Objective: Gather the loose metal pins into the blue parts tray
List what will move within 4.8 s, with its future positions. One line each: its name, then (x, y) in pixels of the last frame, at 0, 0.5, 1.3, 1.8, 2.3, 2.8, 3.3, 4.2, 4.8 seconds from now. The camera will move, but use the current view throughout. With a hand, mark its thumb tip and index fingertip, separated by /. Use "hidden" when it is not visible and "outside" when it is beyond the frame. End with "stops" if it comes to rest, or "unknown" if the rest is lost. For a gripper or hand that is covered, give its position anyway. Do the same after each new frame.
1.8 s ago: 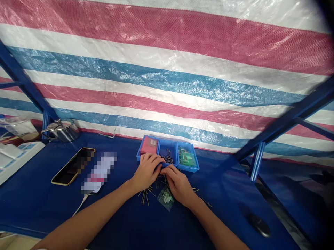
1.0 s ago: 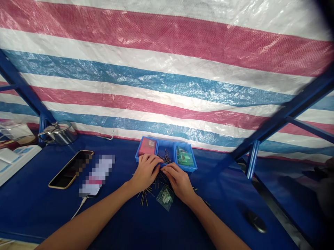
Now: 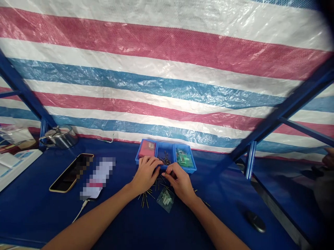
thin metal pin: (164, 174) (164, 172) (168, 167) (167, 166) (167, 164) (168, 168) (167, 165) (167, 163) (167, 168)
right hand: (164, 173)/(168, 175) (164, 172)/(166, 175) (170, 169)/(165, 172) (171, 168)/(164, 167) (171, 166)/(165, 165) (169, 167)/(171, 174) (170, 166)/(165, 169) (171, 166)/(165, 163) (170, 166)/(170, 174)

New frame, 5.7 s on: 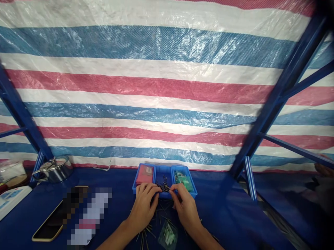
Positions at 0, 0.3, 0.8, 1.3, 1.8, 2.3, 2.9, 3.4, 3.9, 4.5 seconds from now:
right hand: (172, 190)/(170, 193) (170, 193)/(166, 192) (155, 230)/(162, 217) (160, 216)/(162, 213) (163, 210)/(161, 212) (166, 213)/(164, 214) (165, 211)/(163, 213) (166, 211)/(164, 214) (167, 211)/(165, 211) (166, 206)/(166, 208)

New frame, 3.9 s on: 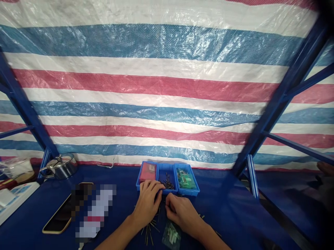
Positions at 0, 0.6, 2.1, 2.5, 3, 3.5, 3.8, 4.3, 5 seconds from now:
right hand: (170, 207)/(168, 207) (169, 203)/(169, 204) (171, 198)/(161, 194) (170, 196)/(163, 191) (170, 196)/(164, 194) (170, 195)/(165, 197) (168, 196)/(167, 200) (166, 199)/(170, 202) (169, 196)/(166, 199)

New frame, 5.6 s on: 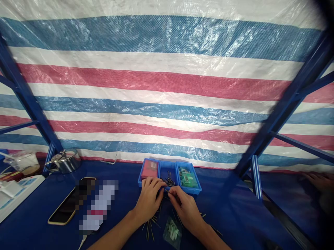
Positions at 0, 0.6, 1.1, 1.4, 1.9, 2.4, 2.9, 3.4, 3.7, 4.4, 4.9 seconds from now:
right hand: (170, 195)/(169, 196) (172, 193)/(168, 197) (171, 195)/(167, 197) (171, 195)/(167, 198) (169, 196)/(167, 199) (166, 199)/(168, 204) (166, 206)/(167, 207) (166, 207)/(165, 205) (167, 206)/(167, 208) (169, 207)/(169, 209) (169, 207)/(169, 209)

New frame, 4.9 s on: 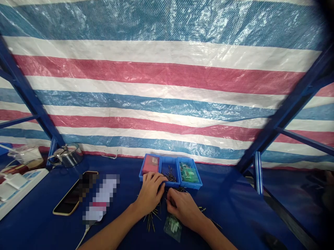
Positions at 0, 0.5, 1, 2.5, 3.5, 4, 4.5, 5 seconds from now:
right hand: (170, 201)/(170, 203) (170, 201)/(170, 203) (169, 200)/(170, 203) (169, 199)/(171, 202) (169, 199)/(171, 202) (168, 200)/(170, 202) (169, 197)/(169, 199) (169, 196)/(168, 196)

